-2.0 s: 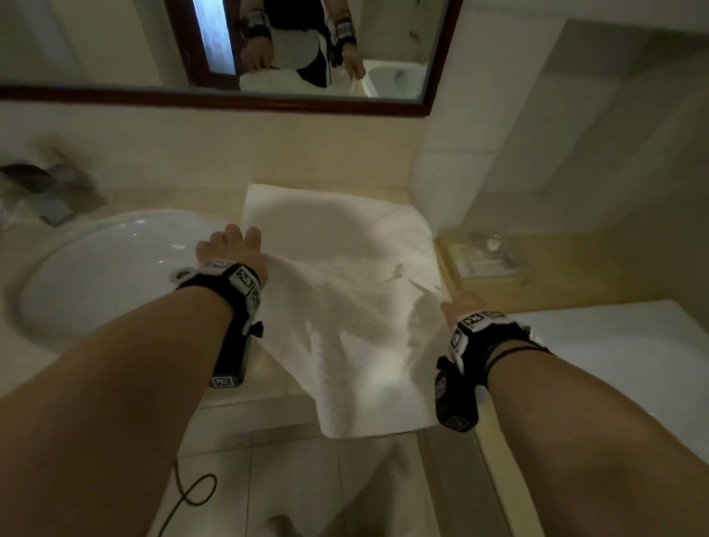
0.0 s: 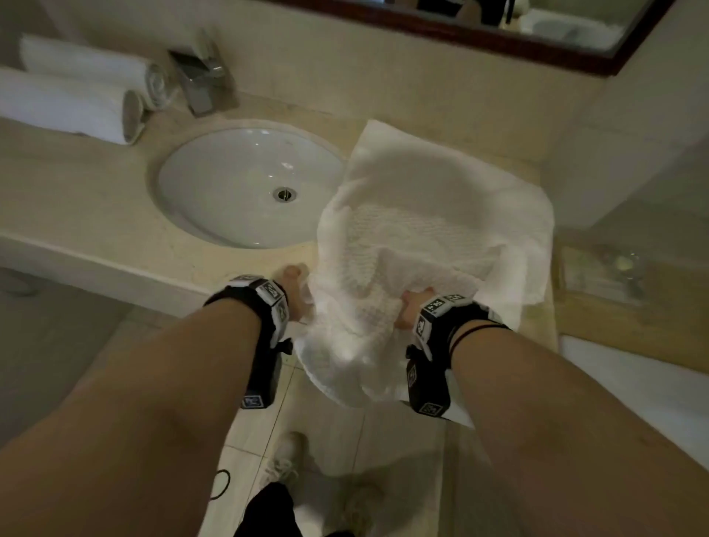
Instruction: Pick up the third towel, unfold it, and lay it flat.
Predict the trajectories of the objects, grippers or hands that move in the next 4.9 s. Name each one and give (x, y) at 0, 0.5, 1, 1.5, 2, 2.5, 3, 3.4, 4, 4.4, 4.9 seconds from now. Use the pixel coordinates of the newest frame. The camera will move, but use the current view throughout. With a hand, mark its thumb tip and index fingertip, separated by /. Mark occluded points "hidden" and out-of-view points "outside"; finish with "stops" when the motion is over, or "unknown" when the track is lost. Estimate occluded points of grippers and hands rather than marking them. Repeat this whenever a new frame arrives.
white textured towel: (410, 260) (429, 262) (439, 271) (450, 260) (441, 241) (430, 225) (435, 222) (433, 223) (439, 225) (439, 219) (434, 226)
left hand: (304, 311)/(290, 270) (388, 303)/(398, 275) (429, 289)/(419, 284) (419, 223)/(425, 208) (427, 196)/(412, 167) (414, 183)/(390, 149) (413, 168)/(389, 135) (410, 157)/(386, 132) (463, 185)/(438, 157) (460, 201)/(437, 159) (464, 196)/(441, 153)

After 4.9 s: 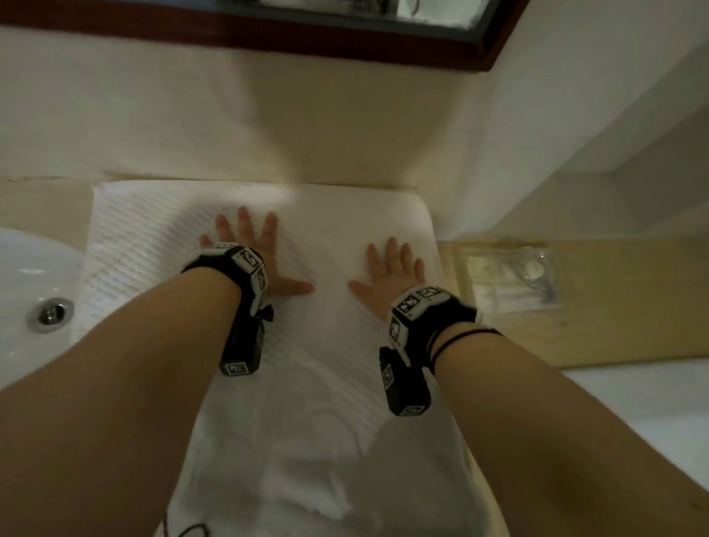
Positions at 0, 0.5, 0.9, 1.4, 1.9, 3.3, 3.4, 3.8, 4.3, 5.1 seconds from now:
white textured towel: (282, 343) (258, 382) (264, 408) (274, 452) (279, 449) (221, 492) (216, 495) (210, 488) (242, 496) (255, 484)
left hand: (315, 285)/(268, 212) (356, 378)/(335, 313) (376, 443)/(351, 369) outside/(298, 457) outside/(293, 459) outside outside outside outside outside/(410, 511)
right hand: (351, 283)/(370, 247) (352, 365)/(370, 310) (429, 448)/(462, 382) (475, 466)/(481, 441) outside/(488, 523) outside outside outside/(197, 486) outside/(231, 521) outside

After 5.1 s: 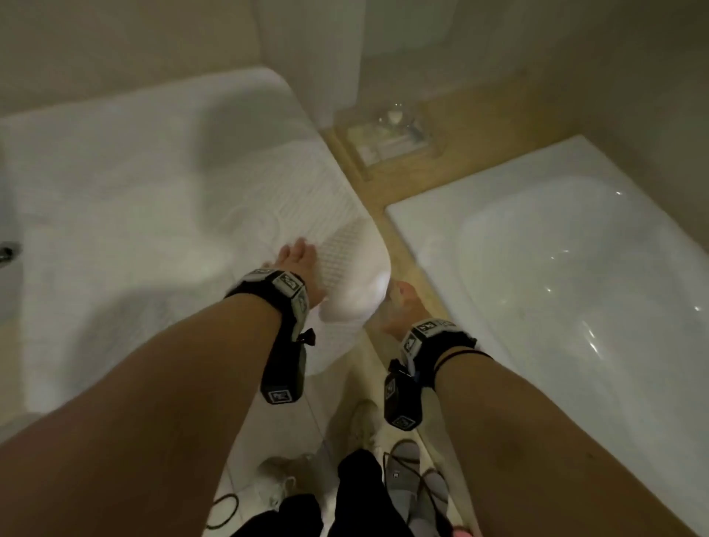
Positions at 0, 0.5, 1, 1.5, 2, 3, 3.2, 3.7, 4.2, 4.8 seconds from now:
white textured towel: (183, 238) (197, 230) (206, 245) (191, 227) (191, 211) (194, 183) (186, 181) (191, 185) stops
left hand: (323, 289)/(311, 242) (316, 276)/(303, 274) (320, 285)/(307, 277) (219, 251)/(203, 227) (123, 190)/(100, 169) (119, 130)/(79, 119) (109, 126)/(72, 114) (84, 124)/(38, 112) (82, 132)/(28, 135) (69, 130)/(13, 120)
right hand: (366, 320)/(394, 285) (361, 340)/(366, 308) (420, 351)/(420, 336) (282, 222)/(288, 194) (210, 152)/(221, 125) (230, 107)/(233, 83) (227, 96)/(230, 83) (239, 89)/(238, 82) (256, 75)/(256, 62) (235, 83)/(249, 60)

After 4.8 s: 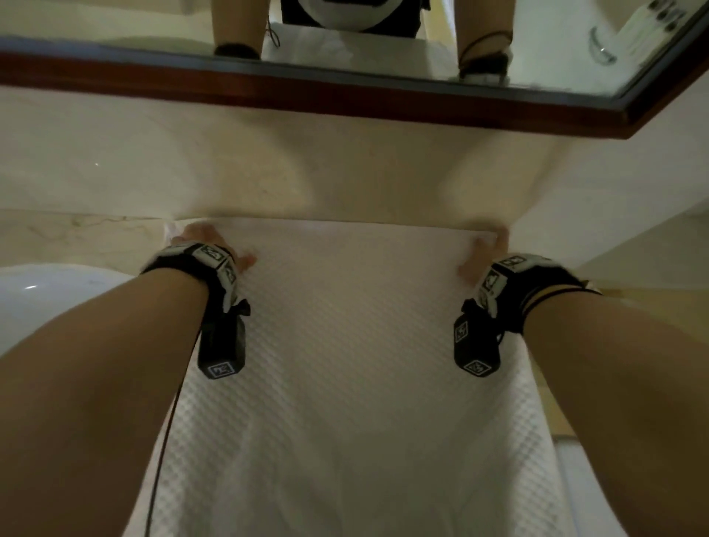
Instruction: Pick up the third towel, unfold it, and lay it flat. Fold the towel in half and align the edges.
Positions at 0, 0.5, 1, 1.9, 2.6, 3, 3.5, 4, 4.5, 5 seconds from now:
white textured towel: (349, 382) (342, 402) (345, 443) outside outside outside outside outside outside (448, 505)
left hand: (255, 259)/(206, 227) (322, 384)/(301, 301) (318, 419)/(288, 344) outside outside outside outside outside outside/(550, 532) outside/(572, 521)
right hand: (459, 262)/(484, 233) (402, 332)/(424, 266) (412, 438)/(423, 355) outside outside outside outside outside outside outside

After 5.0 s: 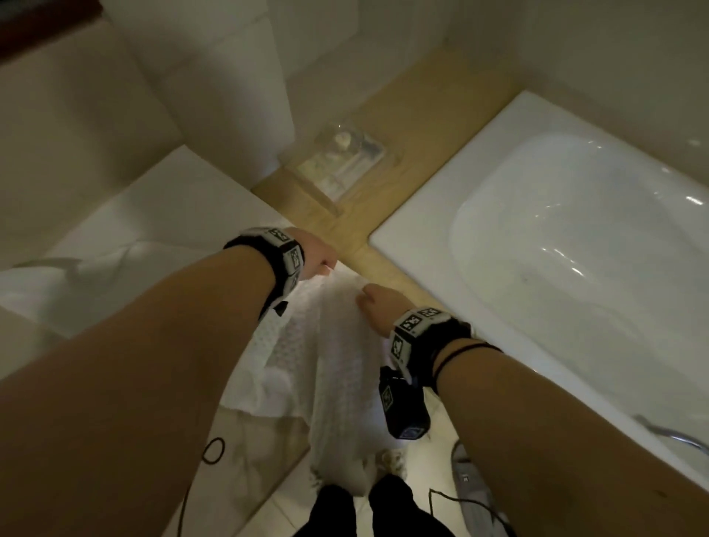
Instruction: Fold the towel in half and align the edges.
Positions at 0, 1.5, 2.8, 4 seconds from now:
white textured towel: (244, 316) (230, 301) (130, 353) (172, 324)
left hand: (334, 265)/(332, 260) (134, 325)/(75, 324) outside (12, 263)/outside
right hand: (359, 292)/(363, 296) (265, 341)/(239, 307) outside/(11, 283) (123, 196)/(159, 209)

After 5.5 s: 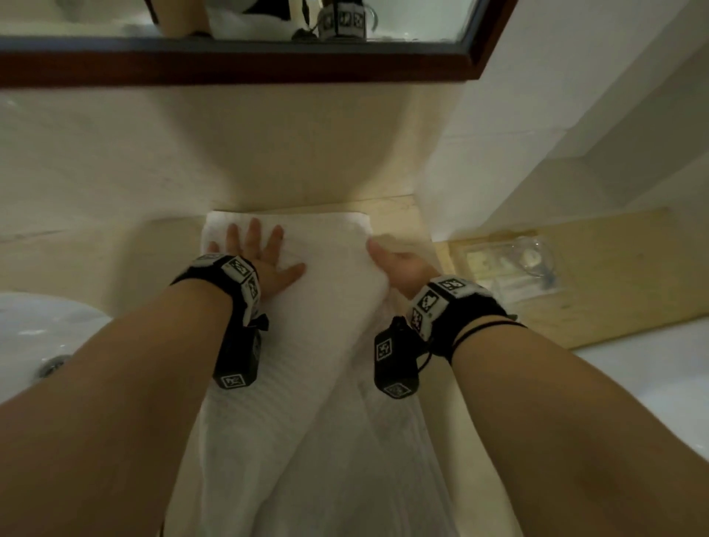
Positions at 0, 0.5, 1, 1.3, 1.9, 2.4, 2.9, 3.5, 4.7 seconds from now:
white textured towel: (316, 382) (313, 383) (314, 377) (313, 364) (316, 376) (322, 399) (326, 408) (313, 456) (326, 438)
left hand: (304, 267)/(277, 230) (309, 270)/(278, 230) (315, 286)/(275, 226) (314, 293)/(275, 226) (314, 294)/(277, 226) (338, 341)/(328, 284) (367, 311)/(361, 265) (281, 382)/(271, 335) (335, 463)/(314, 367)
right hand: (364, 236)/(364, 267) (343, 318)/(360, 312) (366, 251)/(377, 273) (355, 240)/(364, 237) (367, 267)/(377, 297) (375, 343)/(387, 352) (376, 389)/(383, 352) (329, 404)/(357, 395) (403, 374)/(408, 359)

